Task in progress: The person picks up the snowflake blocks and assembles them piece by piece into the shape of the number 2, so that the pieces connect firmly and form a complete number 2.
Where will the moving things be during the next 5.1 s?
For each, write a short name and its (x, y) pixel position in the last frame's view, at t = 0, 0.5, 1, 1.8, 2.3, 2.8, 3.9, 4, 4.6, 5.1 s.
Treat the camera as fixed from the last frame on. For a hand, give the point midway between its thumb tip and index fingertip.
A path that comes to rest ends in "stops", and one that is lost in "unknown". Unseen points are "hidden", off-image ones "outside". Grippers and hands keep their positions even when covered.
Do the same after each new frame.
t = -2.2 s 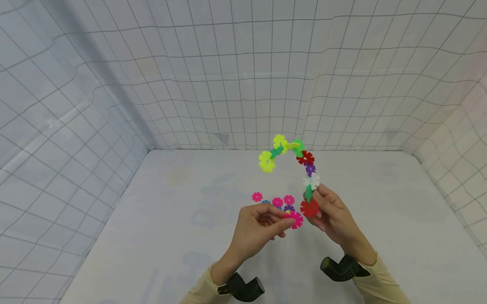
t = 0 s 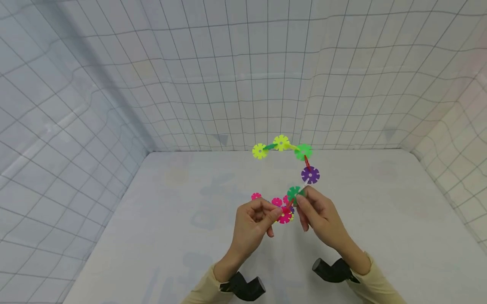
multicolored snowflake block chain: (310, 175) (304, 170) (311, 164) (332, 160) (326, 157) (321, 156) (322, 157) (323, 157) (326, 162) (330, 164)
pink snowflake block: (284, 215) (280, 210) (284, 203) (298, 191) (297, 194) (294, 195) stops
pink snowflake block: (256, 197) (256, 197) (256, 197) (256, 197) (255, 199) (263, 197) (281, 207) stops
left hand: (273, 212) (269, 208) (265, 202) (247, 196) (247, 199) (254, 197) (273, 207) (272, 207) (275, 210) (275, 214)
right hand: (290, 206) (278, 211) (283, 207) (296, 195) (294, 198) (292, 198) (291, 197) (290, 197) (288, 200) (289, 206)

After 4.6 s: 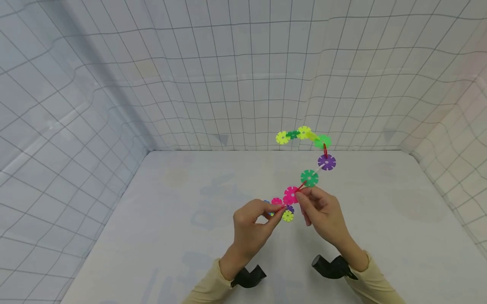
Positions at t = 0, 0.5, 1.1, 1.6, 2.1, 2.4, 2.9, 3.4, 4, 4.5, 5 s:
multicolored snowflake block chain: (326, 162) (330, 165) (327, 164) (324, 164) (337, 153) (344, 149) (332, 149) (329, 150) (333, 150) stops
pink snowflake block: (292, 195) (293, 198) (291, 199) (290, 195) (304, 184) (311, 181) (314, 190) (314, 192) (311, 188) (306, 187) (302, 189)
pink snowflake block: (283, 207) (284, 208) (283, 208) (282, 205) (294, 194) (303, 191) (309, 203) (310, 206) (305, 200) (300, 198) (296, 199)
blue snowflake block: (265, 212) (265, 212) (265, 212) (265, 212) (265, 212) (265, 212) (265, 211) (265, 208) (277, 207) (286, 211) (287, 211)
left hand: (275, 209) (276, 214) (275, 212) (275, 208) (256, 193) (256, 202) (260, 212) (258, 209) (268, 207) (277, 208) (279, 211)
right hand: (289, 200) (289, 205) (287, 207) (284, 204) (298, 192) (307, 188) (309, 195) (309, 196) (306, 194) (301, 194) (298, 194)

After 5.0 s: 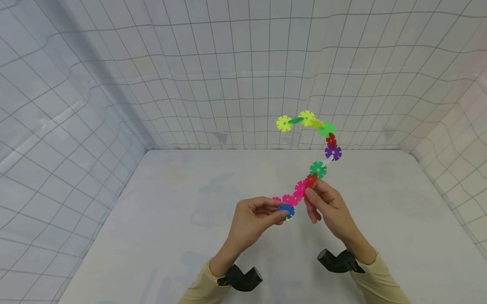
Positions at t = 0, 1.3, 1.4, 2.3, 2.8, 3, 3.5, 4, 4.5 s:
multicolored snowflake block chain: (333, 153) (334, 160) (334, 161) (329, 156) (330, 160) (326, 159) (313, 160) (299, 160) (298, 159)
pink snowflake block: (301, 188) (295, 194) (296, 194) (297, 194) (295, 196) (293, 195) (288, 195) (276, 191) (275, 190)
pink snowflake block: (295, 198) (288, 204) (288, 204) (290, 205) (287, 205) (286, 205) (283, 205) (272, 201) (270, 200)
blue snowflake block: (286, 211) (280, 211) (281, 211) (282, 214) (279, 213) (279, 212) (276, 213) (267, 210) (264, 209)
left hand: (277, 211) (270, 210) (270, 210) (271, 213) (269, 211) (268, 211) (266, 215) (256, 209) (253, 208)
right hand: (297, 194) (292, 202) (292, 203) (294, 203) (291, 206) (290, 204) (285, 202) (283, 199) (280, 217)

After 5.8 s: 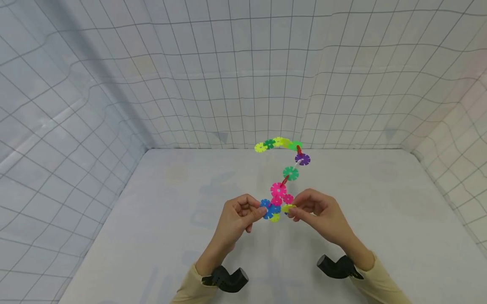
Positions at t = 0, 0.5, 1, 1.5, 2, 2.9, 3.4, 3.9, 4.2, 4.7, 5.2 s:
multicolored snowflake block chain: (303, 159) (308, 163) (313, 164) (316, 166) (319, 168) (306, 160) (303, 157) (305, 158) (300, 157) (295, 152) (304, 156)
pink snowflake block: (279, 190) (282, 194) (284, 196) (286, 199) (286, 201) (279, 192) (275, 191) (277, 192) (273, 188) (271, 185) (276, 190)
pink snowflake block: (273, 201) (276, 205) (277, 207) (279, 210) (279, 210) (273, 203) (269, 201) (270, 202) (267, 199) (264, 196) (269, 200)
blue snowflake block: (268, 211) (271, 215) (271, 216) (273, 218) (272, 219) (267, 212) (263, 210) (264, 211) (261, 209) (259, 205) (263, 210)
yellow snowflake block: (288, 209) (284, 213) (286, 215) (284, 217) (283, 218) (278, 210) (274, 208) (276, 209) (273, 206) (270, 203) (275, 207)
purple snowflake block: (290, 209) (290, 209) (290, 209) (290, 209) (290, 209) (290, 209) (290, 209) (290, 208) (292, 211) (295, 200) (300, 207)
left hand: (256, 209) (259, 214) (260, 216) (261, 218) (261, 218) (256, 212) (252, 209) (253, 210) (250, 208) (248, 205) (252, 209)
right hand: (285, 210) (281, 216) (284, 215) (281, 218) (281, 225) (291, 205) (287, 209) (281, 211) (284, 211) (286, 197) (289, 202)

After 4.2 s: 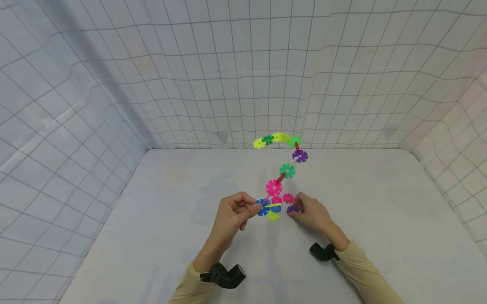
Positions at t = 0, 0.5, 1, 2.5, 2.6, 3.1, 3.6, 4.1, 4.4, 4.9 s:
multicolored snowflake block chain: (300, 156) (295, 151) (303, 155) (313, 162) (314, 162) (313, 160) (301, 155) (291, 150) stops
pink snowflake block: (273, 187) (271, 184) (276, 189) (283, 196) (283, 196) (283, 194) (272, 187) (264, 183) stops
pink snowflake block: (267, 198) (264, 195) (269, 199) (275, 206) (275, 206) (275, 205) (265, 198) (258, 194) stops
blue snowflake block: (261, 208) (259, 204) (263, 209) (268, 215) (268, 215) (269, 214) (259, 206) (252, 203) stops
yellow snowflake block: (273, 205) (270, 202) (275, 206) (280, 214) (280, 214) (281, 212) (271, 205) (264, 201) stops
purple snowflake block: (292, 209) (295, 198) (298, 205) (292, 212) (292, 212) (293, 210) (282, 202) (274, 198) stops
left hand: (251, 207) (249, 204) (253, 208) (258, 214) (258, 214) (259, 213) (249, 206) (242, 202) stops
right hand: (284, 210) (286, 196) (289, 201) (286, 211) (286, 211) (286, 207) (290, 197) (281, 199) (280, 198) (285, 202)

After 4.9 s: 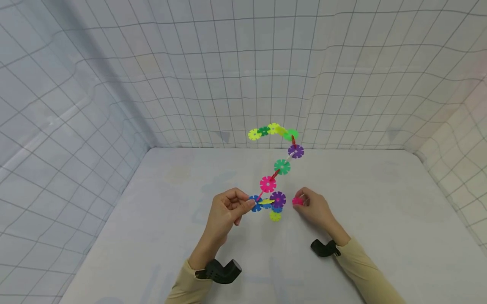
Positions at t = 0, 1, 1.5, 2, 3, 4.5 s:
multicolored snowflake block chain: (295, 151) (296, 151) (297, 152) (302, 156) (304, 157) (305, 159)

